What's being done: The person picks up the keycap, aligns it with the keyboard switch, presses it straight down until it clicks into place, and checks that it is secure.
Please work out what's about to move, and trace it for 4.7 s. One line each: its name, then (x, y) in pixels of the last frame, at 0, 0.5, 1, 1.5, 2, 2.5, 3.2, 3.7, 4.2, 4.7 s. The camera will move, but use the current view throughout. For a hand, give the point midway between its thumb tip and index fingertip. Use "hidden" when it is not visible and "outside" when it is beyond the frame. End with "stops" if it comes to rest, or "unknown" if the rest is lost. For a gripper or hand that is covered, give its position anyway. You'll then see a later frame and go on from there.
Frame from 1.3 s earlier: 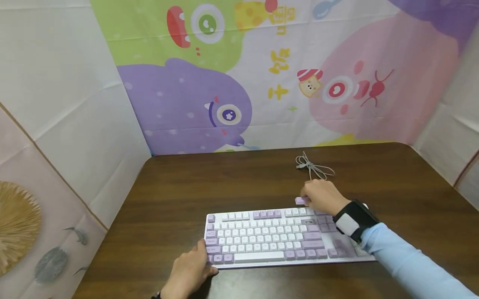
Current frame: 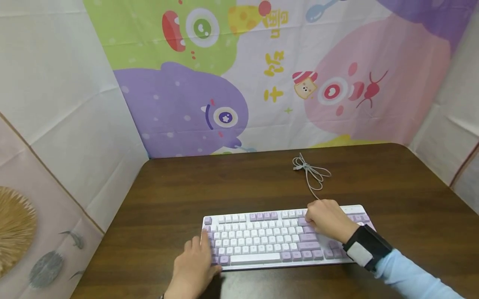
left hand: (216, 244) (304, 236) (301, 235) (299, 236) (299, 231) (298, 230) (298, 233) stops
right hand: (307, 218) (305, 218) (304, 218) (303, 220) (302, 218) (303, 218) (303, 221) (299, 224) (299, 225) (304, 231)

